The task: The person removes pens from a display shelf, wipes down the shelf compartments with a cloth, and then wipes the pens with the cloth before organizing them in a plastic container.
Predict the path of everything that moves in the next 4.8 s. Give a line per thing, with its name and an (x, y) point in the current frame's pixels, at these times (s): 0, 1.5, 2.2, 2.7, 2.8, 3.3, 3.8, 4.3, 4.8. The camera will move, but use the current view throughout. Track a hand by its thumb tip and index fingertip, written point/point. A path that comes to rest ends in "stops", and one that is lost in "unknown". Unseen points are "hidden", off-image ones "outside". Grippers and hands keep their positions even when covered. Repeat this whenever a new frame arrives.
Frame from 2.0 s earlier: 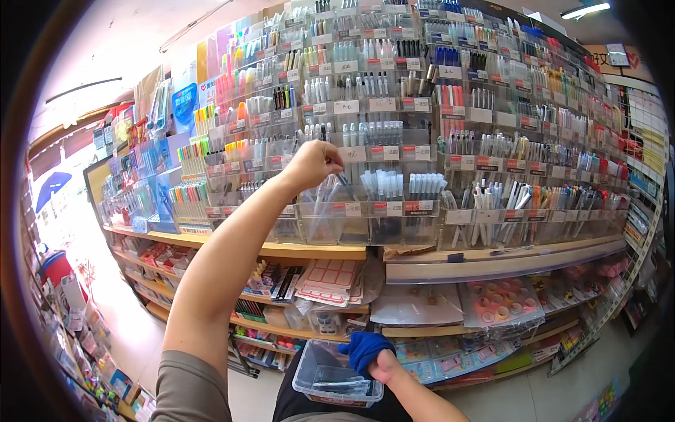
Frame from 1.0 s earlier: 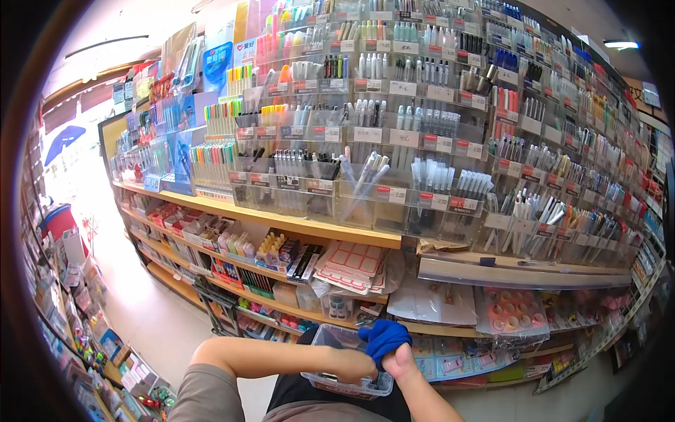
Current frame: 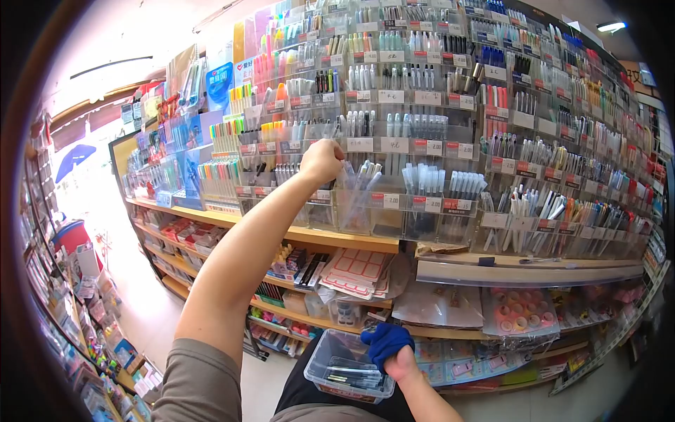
bunch of pale pens: (361, 185) (356, 194) (352, 189) (351, 192) (352, 192) (351, 191) (353, 190) (350, 176) (342, 143)
left hand: (338, 163)/(340, 159) (372, 167)/(373, 164) (358, 162)/(351, 167) (362, 164)/(360, 163) (363, 164)/(361, 162) (362, 168)/(356, 166) (363, 163)/(355, 161) (365, 142)/(355, 144) (323, 98)/(319, 108)

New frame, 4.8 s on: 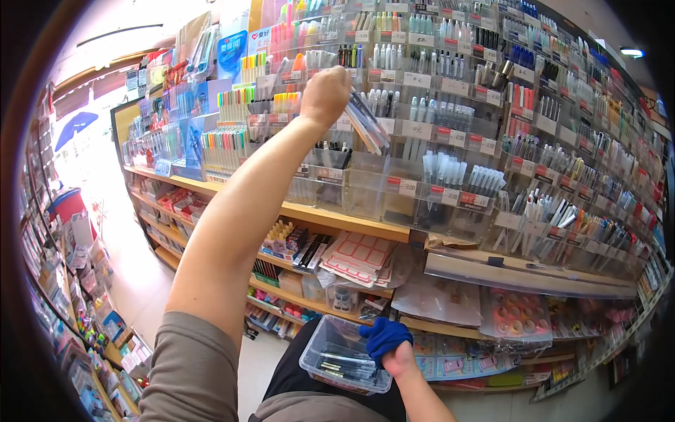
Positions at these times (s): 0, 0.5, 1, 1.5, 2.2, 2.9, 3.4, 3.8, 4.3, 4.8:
bunch of pale pens: (364, 120) (356, 163) (339, 312) (340, 363) stops
light blue pen: (384, 174) (384, 174) (384, 174) (384, 174) (381, 185) (348, 210) hidden hidden hidden hidden
left hand: (349, 71)/(342, 81) (325, 112)/(321, 131) (341, 270)/(332, 277) (366, 362)/(359, 352) (389, 154)/(386, 153) (339, 192)/(338, 190) (358, 351)/(359, 343) (355, 151)/(364, 144) (339, 168)/(352, 161) (332, 163)/(343, 152)
right hand: (387, 326)/(383, 330) (385, 327)/(380, 328) (380, 326)/(381, 330) (383, 330)/(381, 335) (382, 327)/(372, 329) (381, 328)/(371, 330) (381, 326)/(377, 328) (385, 326)/(375, 329) (386, 328)/(377, 332) (376, 328)/(367, 333)

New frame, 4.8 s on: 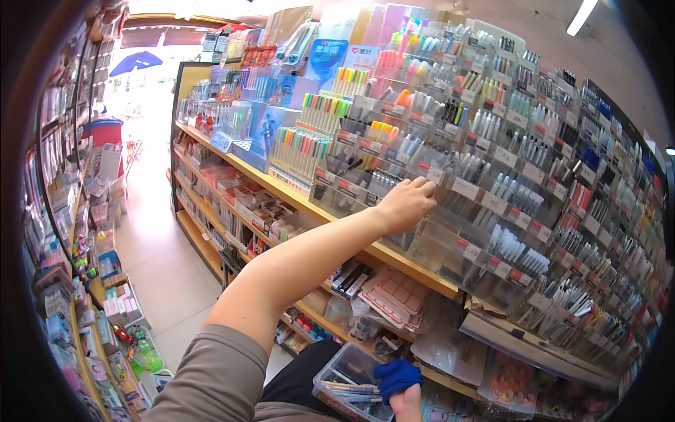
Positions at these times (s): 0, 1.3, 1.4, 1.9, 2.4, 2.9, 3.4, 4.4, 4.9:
clear plastic container: (353, 384) (372, 388) (371, 388) (381, 385) (383, 386) (379, 386) (379, 387) (369, 399) (354, 390)
blue cloth: (398, 378) (409, 380) (409, 380) (416, 378) (418, 379) (416, 380) (413, 380) (408, 392) (390, 386)
left hand: (417, 213)/(430, 206) (458, 229)/(453, 232) (457, 234)/(451, 238) (456, 241)/(446, 250) (456, 240)/(441, 247) (457, 237)/(439, 241) (519, 203)/(490, 199) (464, 377)/(470, 369) (396, 378)/(397, 371)
right hand: (400, 369)/(391, 372) (411, 373)/(404, 377) (409, 374)/(404, 378) (418, 369)/(411, 371) (421, 370)/(414, 372) (418, 371)/(412, 373) (415, 371)/(410, 374) (419, 379)/(410, 373) (388, 384)/(382, 381)

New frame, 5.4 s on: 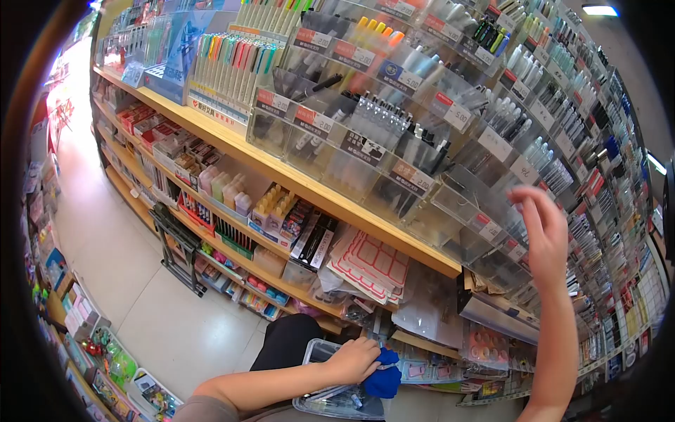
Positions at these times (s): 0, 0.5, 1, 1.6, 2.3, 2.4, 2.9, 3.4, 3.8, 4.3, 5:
blue cloth: (384, 375) (379, 365) stops
right hand: (526, 200)/(516, 195) (446, 166)/(444, 193) (441, 154)/(439, 202) (468, 183)/(465, 188) (453, 166)/(452, 183) (460, 159)/(452, 178) (448, 185)/(442, 195) (445, 191)/(436, 203) (440, 195)/(426, 209) (444, 192)/(434, 205) (443, 190)/(449, 193)

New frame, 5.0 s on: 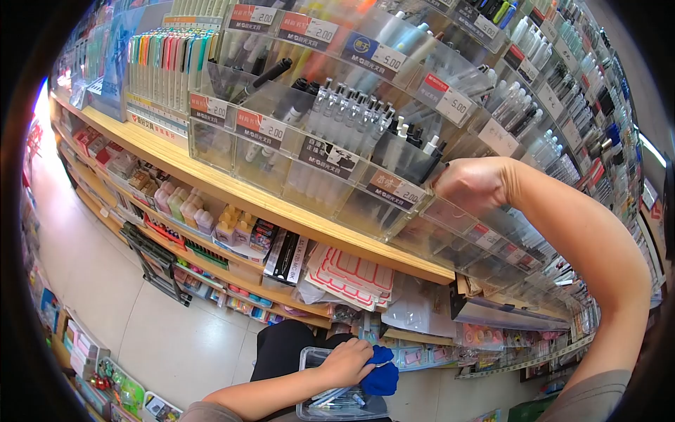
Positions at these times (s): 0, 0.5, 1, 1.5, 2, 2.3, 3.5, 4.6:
right hand: (435, 201)/(442, 206) (437, 201)/(431, 213) (435, 203)/(423, 214) (439, 199)/(444, 205) (432, 202)/(420, 215) (435, 204)/(425, 216) (438, 203)/(421, 215) (436, 198)/(448, 201)

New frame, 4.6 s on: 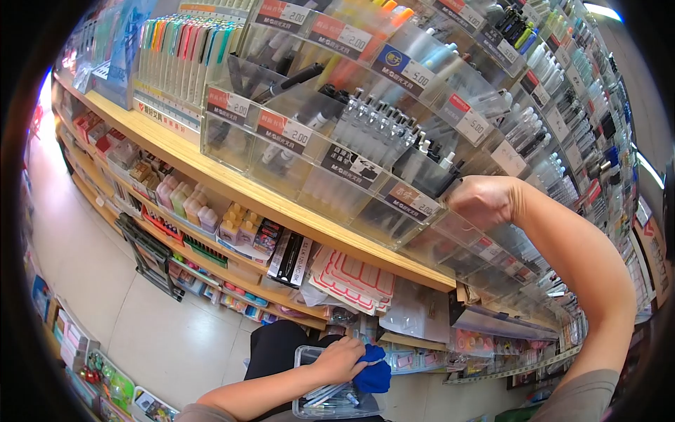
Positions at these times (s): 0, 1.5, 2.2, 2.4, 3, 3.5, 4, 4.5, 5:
clear plastic container: (335, 385) (334, 384) (337, 387) (338, 387) (339, 388) (344, 391) (357, 396) (380, 395) (389, 390)
blue cloth: (372, 370) (371, 369) (373, 372) (373, 372) (373, 373) (377, 373) (387, 375) (397, 377) (401, 374)
left hand: (365, 365)/(362, 354) (364, 363)/(361, 352) (364, 365)/(360, 355) (365, 365)/(361, 355) (364, 365)/(361, 356) (367, 366)/(363, 356) (374, 369)/(372, 360) (386, 369)/(385, 363) (395, 365)/(389, 360)
right hand: (448, 211)/(459, 215) (449, 211)/(448, 220) (480, 189)/(469, 195) (489, 206)/(478, 194) (496, 219)/(496, 193) (542, 248)/(544, 225) (467, 385)/(471, 376) (396, 414)/(399, 411) (404, 419)/(406, 417)

